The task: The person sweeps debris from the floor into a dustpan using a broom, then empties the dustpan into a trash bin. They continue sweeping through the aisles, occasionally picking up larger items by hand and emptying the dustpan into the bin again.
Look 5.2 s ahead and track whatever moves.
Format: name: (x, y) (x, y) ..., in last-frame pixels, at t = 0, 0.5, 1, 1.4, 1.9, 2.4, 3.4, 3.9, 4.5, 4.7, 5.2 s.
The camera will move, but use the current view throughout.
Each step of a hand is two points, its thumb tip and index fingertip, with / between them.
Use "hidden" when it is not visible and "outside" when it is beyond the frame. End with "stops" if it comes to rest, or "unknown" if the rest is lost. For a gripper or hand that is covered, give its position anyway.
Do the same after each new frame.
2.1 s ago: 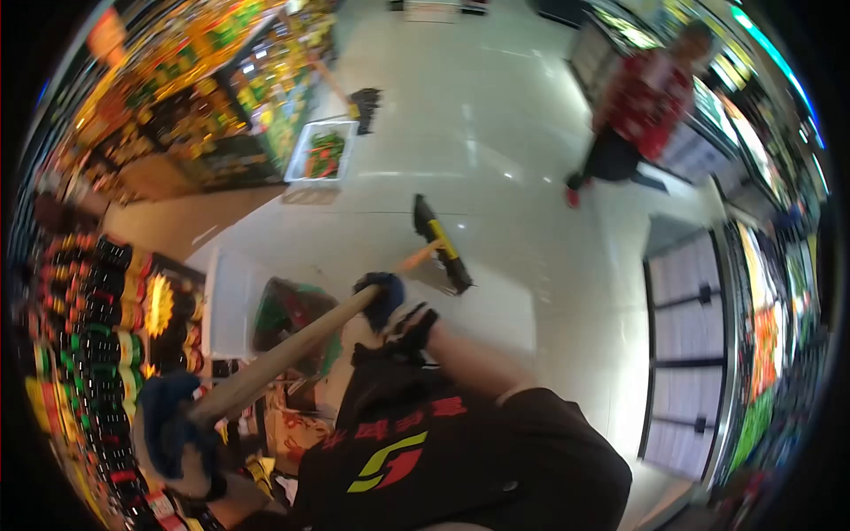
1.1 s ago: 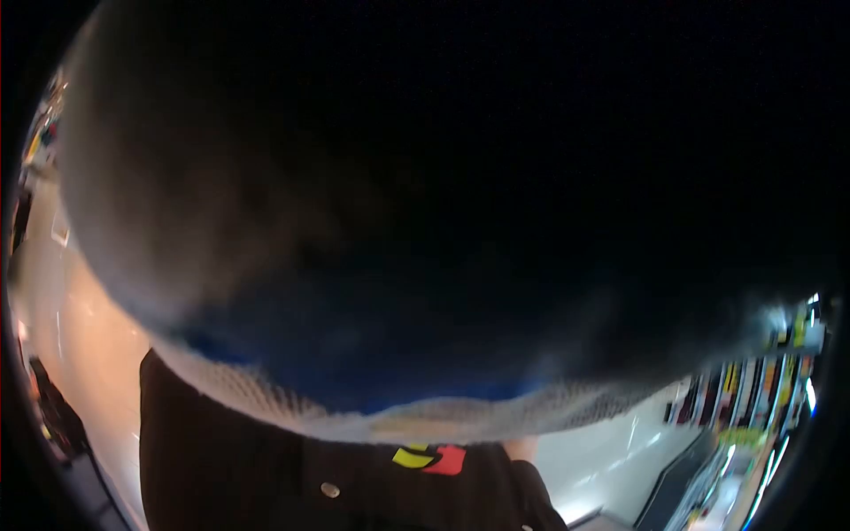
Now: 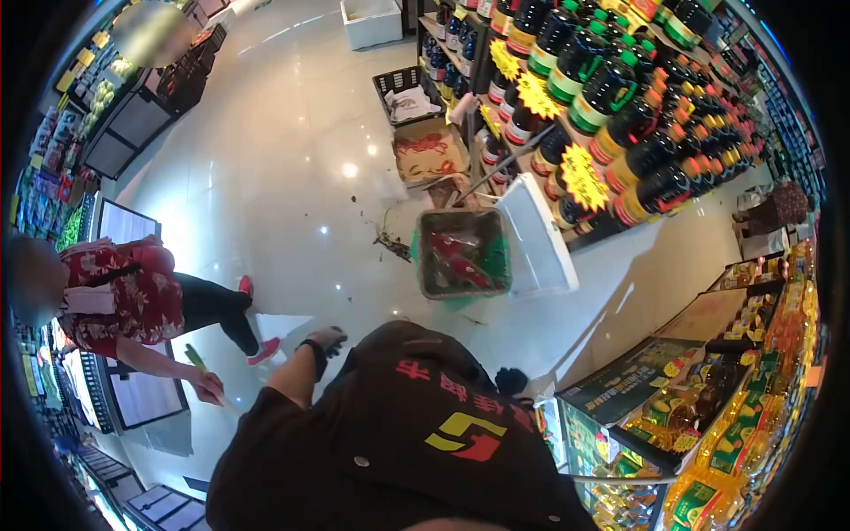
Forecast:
metal-handled broom: (485, 179) (485, 179) (485, 179) (485, 179) (490, 168) (496, 156) (482, 167) (437, 206) (392, 209) (410, 197) (461, 194)
pink long-handled dustpan: (449, 186) (449, 186) (449, 186) (449, 186) (449, 186) (449, 186) (447, 182) (425, 191) (345, 198) (319, 211) (309, 240)
left hand: (344, 337)/(341, 340) (361, 187)/(360, 193) (274, 194)/(271, 202) (196, 192)/(195, 192) (304, 125)/(305, 108) (440, 101)/(462, 81) (447, 114)/(447, 100) (381, 152)/(376, 148) (287, 153)/(282, 152) (267, 168)/(261, 168) (252, 191)/(238, 183)
right hand: (508, 371)/(506, 367) (489, 276)/(487, 276) (443, 234)/(440, 237) (418, 169)/(409, 172) (431, 190)/(431, 189) (519, 139)/(519, 138) (500, 138)/(496, 132) (445, 213)/(442, 220) (410, 210)/(407, 217) (415, 205)/(418, 206) (455, 193)/(454, 198)

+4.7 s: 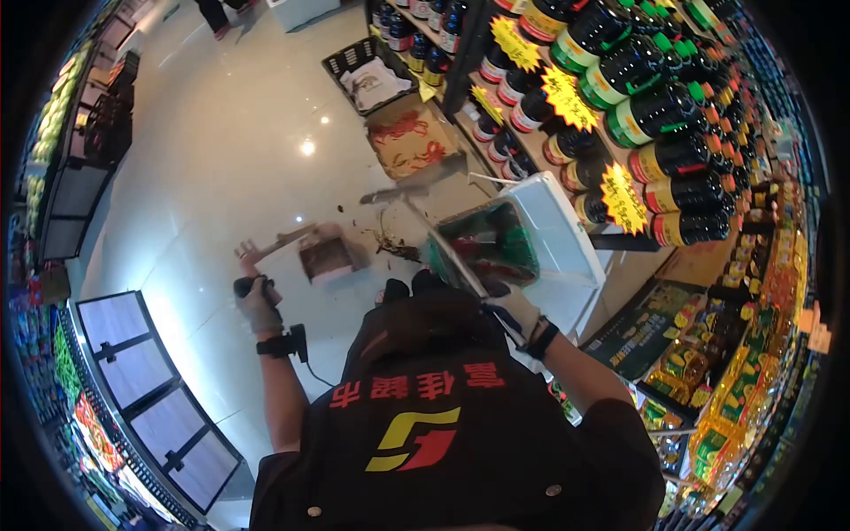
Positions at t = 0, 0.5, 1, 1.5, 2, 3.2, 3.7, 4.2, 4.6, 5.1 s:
metal-handled broom: (445, 250) (486, 214) (451, 221) (402, 261) (361, 199) (426, 309) (375, 295) (345, 258) (350, 262) (366, 241)
pink long-handled dustpan: (313, 247) (311, 280) (319, 282) (319, 282) (321, 282) (322, 277) (287, 208) (353, 229) (346, 230) (344, 233)
white paper scrap: (379, 178) (379, 178) (379, 178) (379, 178) (379, 178) (379, 178) (379, 178) (366, 174) (350, 169) (336, 178)
pile of vegetable scraps: (396, 247) (396, 247) (396, 247) (396, 247) (396, 247) (380, 265) (344, 260) (321, 245) (304, 235) (304, 226)
left hand: (263, 277)/(256, 280) (251, 298)/(228, 292) (262, 318)/(243, 324) (265, 318)/(250, 316) (278, 325)/(265, 310) (256, 304)/(244, 306) (232, 224)/(224, 219) (295, 236)/(295, 222) (280, 230)/(270, 223) (296, 211)/(286, 201)
right hand: (483, 300)/(484, 298) (498, 239)/(499, 247) (446, 238)/(446, 244) (406, 295)/(405, 290) (367, 228)/(365, 225) (438, 363)/(445, 342) (344, 320)/(346, 322) (311, 283)/(317, 278) (334, 315)/(344, 296) (355, 296)/(362, 279)

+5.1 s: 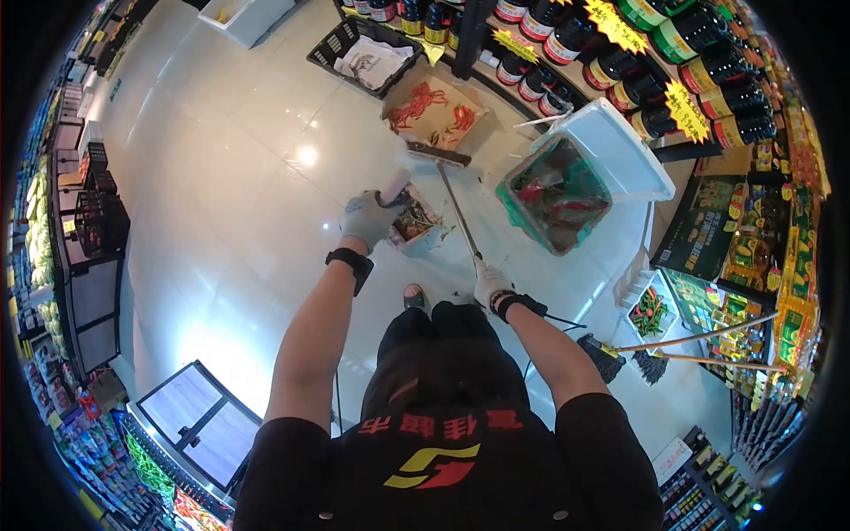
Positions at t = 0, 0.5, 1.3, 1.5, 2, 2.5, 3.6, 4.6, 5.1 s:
metal-handled broom: (460, 216) (473, 265) (499, 187) (490, 201) (479, 207) (435, 223) (514, 316) (621, 343) (620, 344)
pink long-handled dustpan: (409, 219) (414, 215) (418, 221) (422, 222) (411, 220) (376, 221) (538, 333) (652, 271) (676, 362)
pile of vegetable scraps: (416, 219) (421, 216) (423, 221) (430, 222) (422, 218) (388, 216) (549, 337) hidden hidden
left hand: (401, 204)/(379, 198) (403, 193)/(389, 195) (409, 196)/(395, 198) (408, 194)/(393, 198) (378, 196)/(368, 205) (328, 190)/(324, 201) (481, 391)/(449, 382) (600, 422)/(602, 410) (647, 410)/(668, 380)
right hand: (481, 279)/(479, 258) (504, 331)/(501, 311) (542, 235)/(535, 220) (546, 261)/(534, 244) (538, 276)/(526, 255) (468, 260)/(465, 251) (546, 411)/(549, 378) (587, 429)/(597, 406) (595, 416)/(610, 389)

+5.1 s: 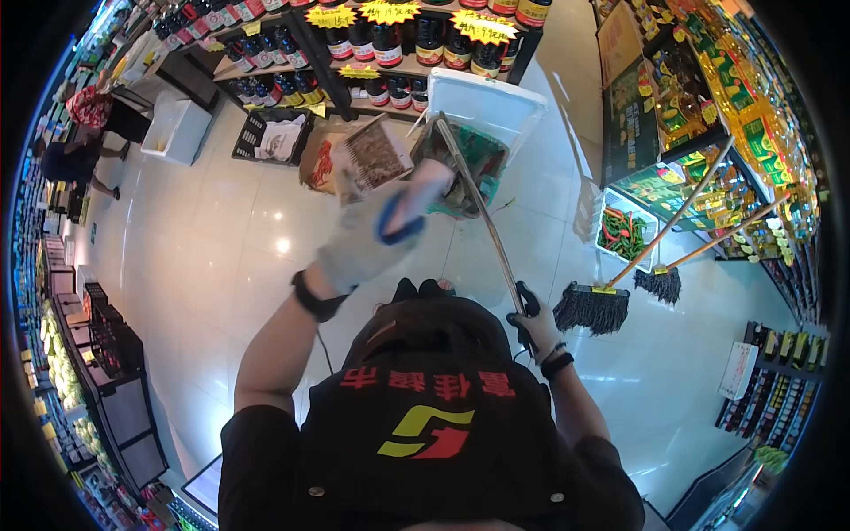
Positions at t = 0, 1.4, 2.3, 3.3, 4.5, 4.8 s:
metal-handled broom: (491, 232) (458, 277) (515, 237) (394, 262) (334, 274) (376, 255)
pink long-handled dustpan: (376, 162) (287, 303) (318, 285) (260, 309) (256, 315) (260, 305)
left hand: (420, 229)/(411, 186) (239, 308)/(240, 311) (283, 298)/(284, 300) (208, 303)/(212, 306) (220, 302)/(219, 301) (226, 302)/(226, 302)
right hand: (512, 317)/(520, 285) (495, 393)/(506, 356) (511, 287)/(518, 273) (371, 278)/(370, 283) (328, 294)/(327, 295) (361, 290)/(362, 289)

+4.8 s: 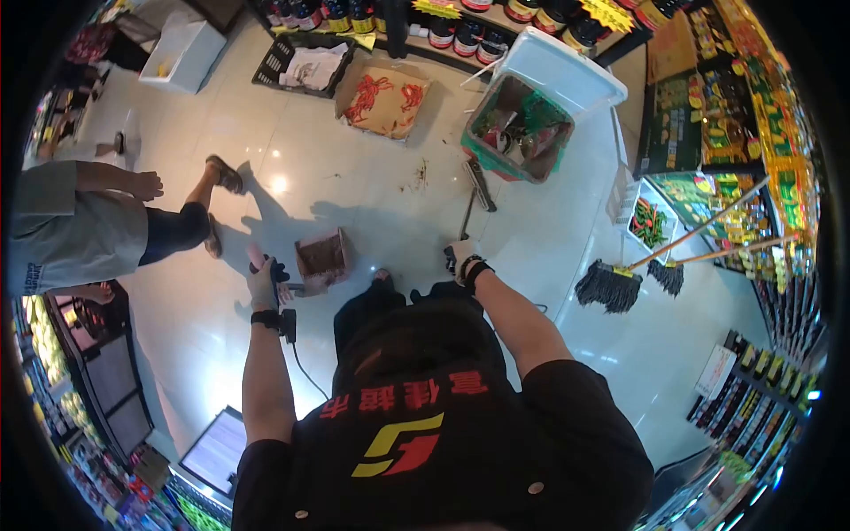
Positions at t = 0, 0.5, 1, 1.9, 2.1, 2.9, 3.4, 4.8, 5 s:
metal-handled broom: (469, 212) (469, 109) (439, 170) (454, 92) (453, 64) (406, 73) (380, 46) (396, 146) (386, 92)
pink long-handled dustpan: (319, 263) (333, 235) (317, 241) (299, 254) (297, 230) (293, 222) (290, 224) (321, 269) (348, 283)
cardboard tray with red crab print: (382, 102) (382, 102) (382, 102) (382, 102) (382, 102) (329, 151) (292, 188) stops
left hand: (272, 258)/(269, 258) (317, 239)/(310, 239) (291, 246)/(285, 249) (257, 272)/(256, 274) (270, 252)/(265, 255) (290, 237)/(281, 243) (280, 268)/(274, 274) (278, 310)/(257, 321) (269, 291)/(246, 310)
right hand: (447, 250)/(447, 249) (471, 130)/(478, 138) (445, 202)/(451, 200) (486, 126)/(483, 119) (464, 75)/(470, 76) (446, 83)/(440, 82) (394, 66)/(396, 63) (421, 169)/(425, 165) (399, 116)/(405, 119)

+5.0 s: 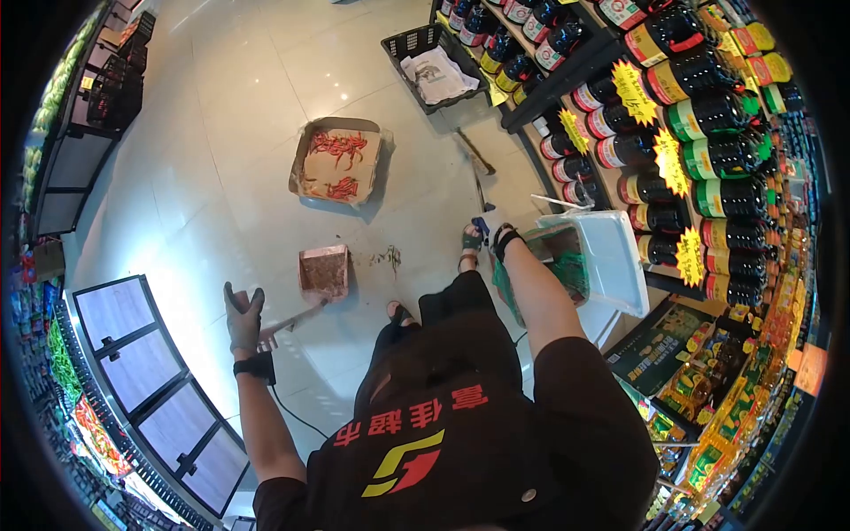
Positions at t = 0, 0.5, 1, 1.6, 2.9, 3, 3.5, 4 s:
metal-handled broom: (478, 190) (508, 154) (521, 108) (509, 115) (435, 11) (422, 5) (471, 83) (507, 132)
black plastic crate with white bag inside: (433, 69) (433, 69) (433, 69) (433, 69) (340, 35) (330, 35) (339, 29) (423, 18)
left hand: (259, 293)/(227, 284) (324, 101)/(303, 103) (401, 72)/(404, 78) (412, 93)/(411, 96) (324, 88)/(322, 94) (316, 90)/(316, 96) (319, 89)/(322, 92) (402, 54)/(399, 60)
right hand: (470, 219)/(472, 226) (533, 198)/(529, 189) (564, 136)/(561, 138) (549, 119)/(552, 126) (475, 30)/(475, 26) (454, 24)/(452, 23) (535, 104)/(525, 94) (544, 168)/(548, 163)

